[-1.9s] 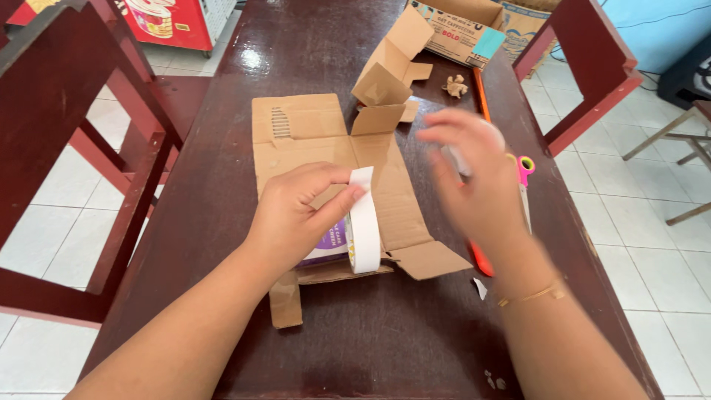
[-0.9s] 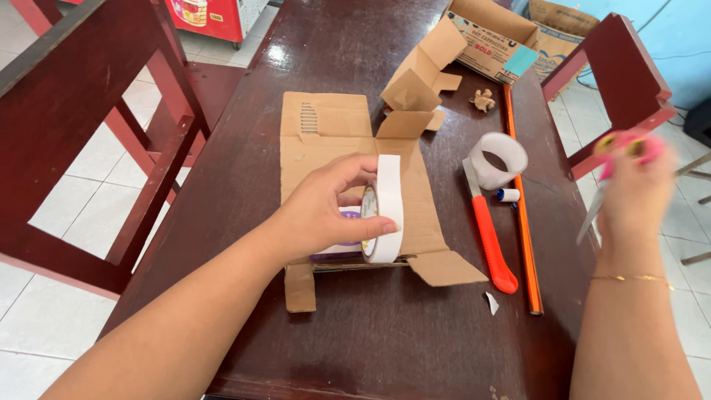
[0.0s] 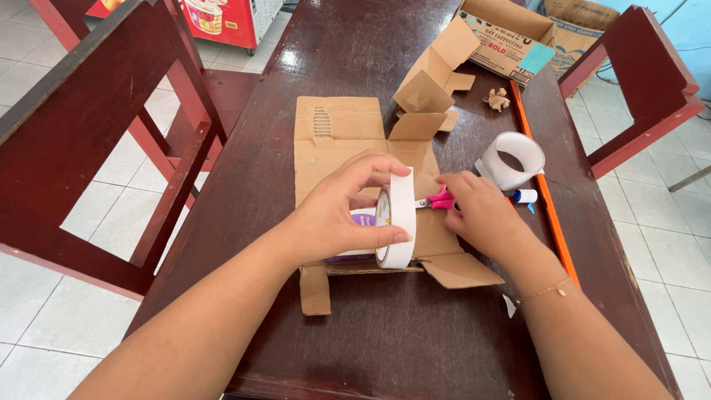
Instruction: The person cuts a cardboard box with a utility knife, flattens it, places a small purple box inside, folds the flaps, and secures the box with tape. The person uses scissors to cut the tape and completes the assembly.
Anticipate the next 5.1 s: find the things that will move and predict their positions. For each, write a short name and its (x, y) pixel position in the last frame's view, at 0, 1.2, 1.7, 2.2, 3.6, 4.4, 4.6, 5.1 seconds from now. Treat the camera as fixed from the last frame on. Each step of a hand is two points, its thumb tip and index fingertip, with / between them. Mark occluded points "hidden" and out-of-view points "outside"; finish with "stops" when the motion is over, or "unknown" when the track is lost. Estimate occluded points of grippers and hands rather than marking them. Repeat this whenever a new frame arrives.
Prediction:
white tape roll: (394, 226) (403, 228) (408, 234) (411, 235) (411, 224) (353, 161) (343, 158) (337, 141)
pink-handled scissors: (431, 202) (506, 227) (479, 225) (477, 228) (468, 186) (463, 178) stops
small piece of white tape: hidden hidden (416, 194) (419, 195) (425, 166) (447, 141) (409, 180) (413, 174)
small purple and white box: (358, 234) (358, 234) (358, 234) (358, 234) (358, 234) (358, 234) (358, 234) (378, 222)
left hand: (401, 240)/(406, 173) (399, 254)/(418, 179) (401, 261)/(424, 184) (401, 262)/(425, 185) (402, 255)/(419, 157) (360, 163)/(340, 128) (346, 142)/(323, 110) (408, 230)/(405, 199)
right hand: (448, 213)/(441, 184) (544, 255)/(506, 228) (507, 247)/(473, 221) (504, 247)/(472, 225) (474, 192)/(475, 187) (446, 214)/(458, 150) (427, 261)/(422, 186) (408, 216)/(420, 179)

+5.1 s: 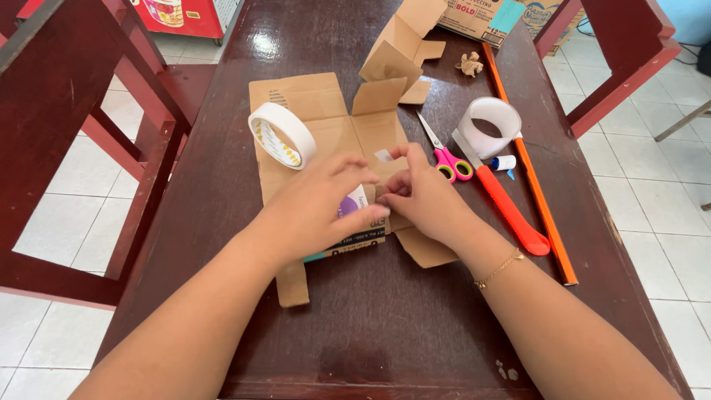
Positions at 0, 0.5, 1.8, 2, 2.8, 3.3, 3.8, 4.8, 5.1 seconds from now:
white tape roll: (281, 137) (281, 137) hidden hidden hidden (138, 150) (340, 137) (364, 137) (364, 137)
small piece of white tape: (383, 154) (384, 148) (385, 183) (389, 173) (377, 171) (381, 179) (386, 188) (363, 197) (364, 194)
flattened brown cardboard box: (332, 170) (332, 164) (318, 170) (318, 170) (318, 170) (318, 170) (318, 170) (319, 163) (320, 164)
small purple and white box: (344, 210) (336, 213) (301, 225) stops
left hand: (378, 214)/(372, 182) (337, 231)/(361, 209) (184, 166)/(190, 180) (159, 170)/(188, 184) (216, 220)/(208, 225) (145, 157)/(142, 152) (327, 163)/(331, 148) (343, 198)/(339, 199) (354, 208)/(343, 189)
right hand: (383, 198)/(391, 159) (379, 216)/(394, 152) (395, 192)/(391, 189) (397, 189)/(394, 178) (393, 179)/(386, 176) (392, 187)/(387, 183) (394, 190)/(393, 191) (366, 193)/(372, 193) (368, 188)/(368, 187)

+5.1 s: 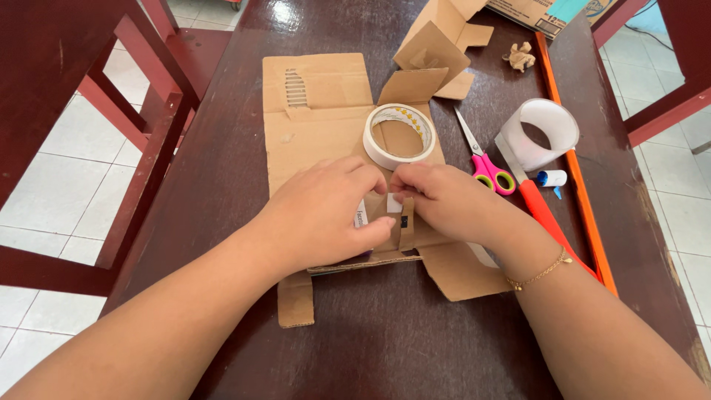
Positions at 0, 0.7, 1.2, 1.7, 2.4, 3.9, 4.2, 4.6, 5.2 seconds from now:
left hand: (384, 221)/(372, 197) (383, 231)/(386, 209) (382, 234)/(380, 220) (380, 235)/(380, 202) (374, 231)/(367, 199) (374, 250)/(368, 202) (376, 303)/(369, 218) (361, 302)/(382, 223) (359, 302)/(381, 223)
right hand: (399, 195)/(397, 193) (397, 204)/(401, 197) (397, 203)/(410, 188) (400, 198)/(409, 193) (412, 214)/(405, 210) (414, 254)/(400, 253) (398, 205)/(399, 196) (396, 208)/(398, 201) (395, 208)/(401, 202)

